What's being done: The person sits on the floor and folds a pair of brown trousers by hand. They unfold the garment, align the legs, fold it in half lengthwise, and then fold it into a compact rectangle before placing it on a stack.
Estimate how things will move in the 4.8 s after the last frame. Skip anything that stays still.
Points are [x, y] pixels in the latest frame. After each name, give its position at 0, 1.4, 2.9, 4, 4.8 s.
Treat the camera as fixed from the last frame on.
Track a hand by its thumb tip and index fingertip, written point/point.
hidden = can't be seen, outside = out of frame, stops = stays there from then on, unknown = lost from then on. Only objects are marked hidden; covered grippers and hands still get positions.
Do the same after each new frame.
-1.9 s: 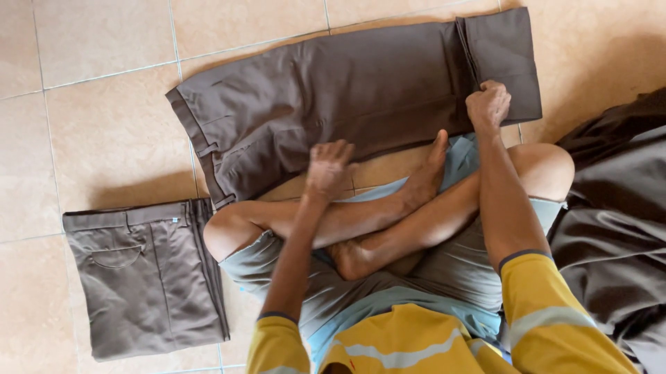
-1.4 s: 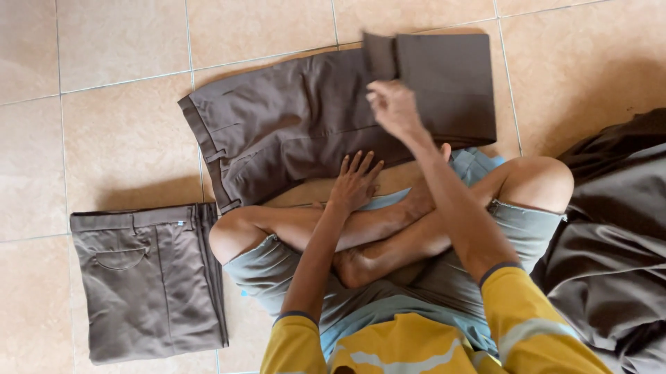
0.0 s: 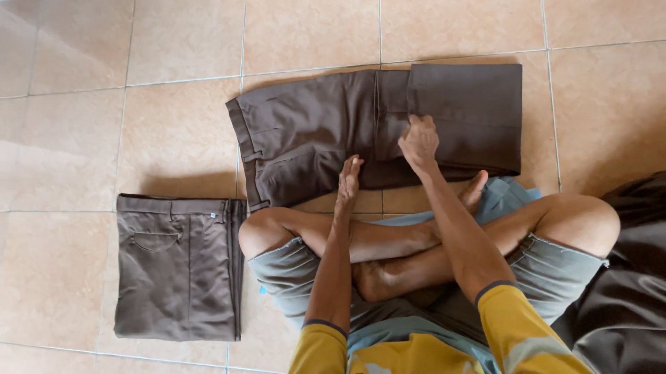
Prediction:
brown trousers: [375, 127] [362, 126] [360, 127] [336, 128] [374, 136]
left hand: [356, 160]/[358, 155] [356, 143]/[343, 140] [369, 145]/[362, 145] [385, 180]/[391, 170] [335, 157]/[319, 160]
right hand: [407, 135]/[410, 125] [495, 122]/[508, 134] [489, 136]/[503, 140] [329, 119]/[332, 112] [450, 145]/[460, 145]

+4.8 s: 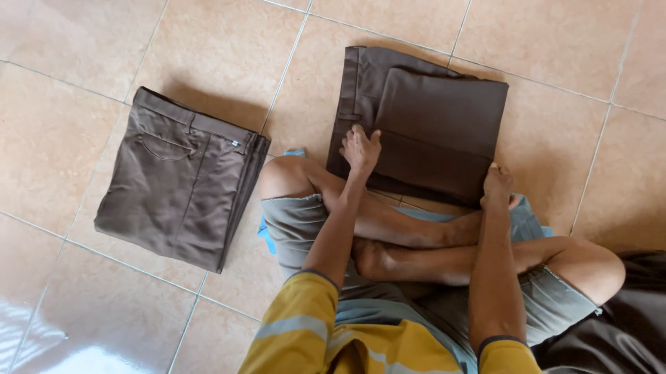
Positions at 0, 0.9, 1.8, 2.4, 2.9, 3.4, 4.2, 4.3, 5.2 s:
brown trousers: [421, 127] [414, 119] [415, 106] [406, 116] [424, 114] [428, 113] [463, 116] [464, 113] [458, 112]
left hand: [376, 133]/[358, 130] [355, 138]/[335, 137] [453, 223]/[451, 210] [411, 196]/[411, 187] [371, 163]/[357, 149] [367, 164]/[353, 158] [358, 126]/[356, 122] [367, 124]/[363, 120] [365, 126]/[359, 123]
right hand: [491, 161]/[496, 165] [441, 156]/[462, 139] [429, 70]/[428, 65] [457, 158]/[470, 163] [485, 157]/[498, 159] [435, 159]/[464, 142] [445, 171]/[475, 157] stops

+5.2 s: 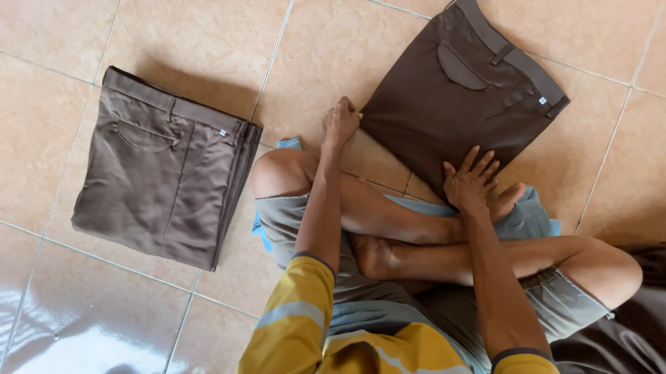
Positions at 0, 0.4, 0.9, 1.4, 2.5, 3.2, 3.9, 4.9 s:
brown trousers: [463, 99] [465, 105] [455, 108] [417, 95] [430, 109] stops
left hand: [361, 114]/[355, 111] [361, 118]/[345, 112] [381, 136]/[366, 125] [396, 142]/[371, 117] [399, 144]/[367, 107] [378, 162]/[347, 124] [378, 164]/[345, 127] [400, 136]/[382, 104]
right hand: [446, 162]/[479, 148] [451, 167]/[480, 150] [453, 170]/[468, 158] [479, 144]/[509, 143] [442, 138]/[471, 117] [445, 143]/[480, 121] [480, 149]/[481, 148] [461, 143]/[492, 127]

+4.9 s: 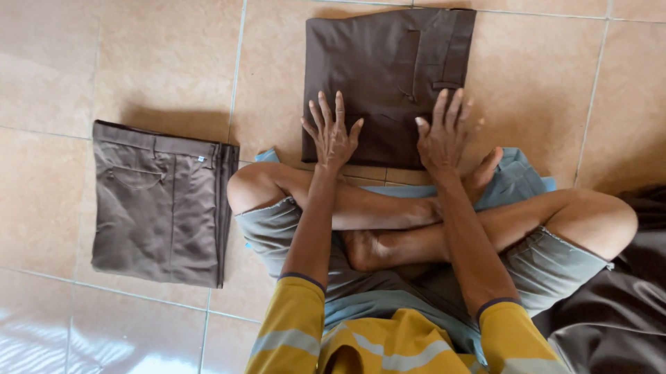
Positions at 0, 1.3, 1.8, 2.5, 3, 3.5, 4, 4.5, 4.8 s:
brown trousers: [385, 88] [390, 88] [395, 86] [310, 75] [88, 191] [142, 217] [153, 204] stops
left hand: [361, 120]/[336, 93] [331, 105]/[303, 103] [333, 106]/[309, 105] [229, 126]/[229, 121] [23, 301]/[29, 292] [153, 262]/[120, 296] [162, 245]/[132, 265] [223, 127]/[178, 121] [330, 91]/[287, 51]
right hand: [421, 114]/[449, 91] [448, 106]/[475, 109] [443, 104]/[469, 107] [371, 44]/[382, 43] [100, 122]/[122, 115] [168, 178]/[140, 153] [177, 175]/[170, 142] [293, 98]/[310, 64] [411, 88]/[443, 58]

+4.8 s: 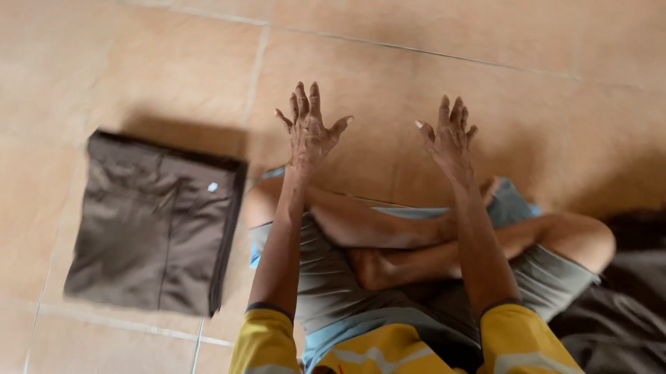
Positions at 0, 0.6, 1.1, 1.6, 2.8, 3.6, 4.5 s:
brown trousers: hidden outside outside outside [656, 191] [414, 158] [398, 148]
left hand: [350, 121]/[314, 84] [578, 176]/[588, 117] outside outside/[656, 267] [512, 145]/[540, 119] [352, 161]/[317, 158] [313, 159]/[312, 148]
right hand: [420, 123]/[446, 100] [631, 221]/outside [637, 326]/outside [568, 289]/[593, 305] [636, 196]/[654, 195] [481, 195]/[531, 163] [470, 144]/[491, 128]

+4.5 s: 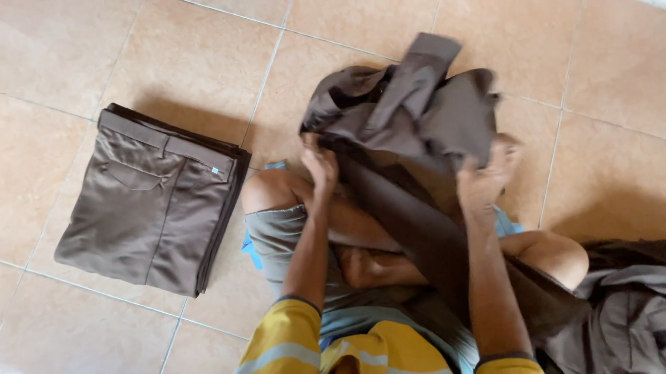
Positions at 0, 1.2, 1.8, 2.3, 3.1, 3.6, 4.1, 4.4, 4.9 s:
brown trousers: [406, 145] [412, 165] [415, 172] [449, 183] [454, 190] [439, 186] [408, 179] [405, 168] [416, 172]
left hand: [323, 149]/[323, 138] [367, 166]/[363, 155] [414, 191]/[411, 163] [450, 201]/[447, 155] [447, 244]/[454, 218] [368, 173]/[371, 167] [317, 143]/[318, 143] [308, 145]/[311, 149] [315, 136]/[316, 138]
right hand: [473, 151]/[495, 138] [428, 181]/[448, 177] [421, 181]/[440, 160] [460, 218]/[473, 197] [447, 257]/[460, 243] [463, 207]/[463, 188] [451, 204]/[456, 175] [461, 176]/[457, 144] [477, 181]/[473, 193]

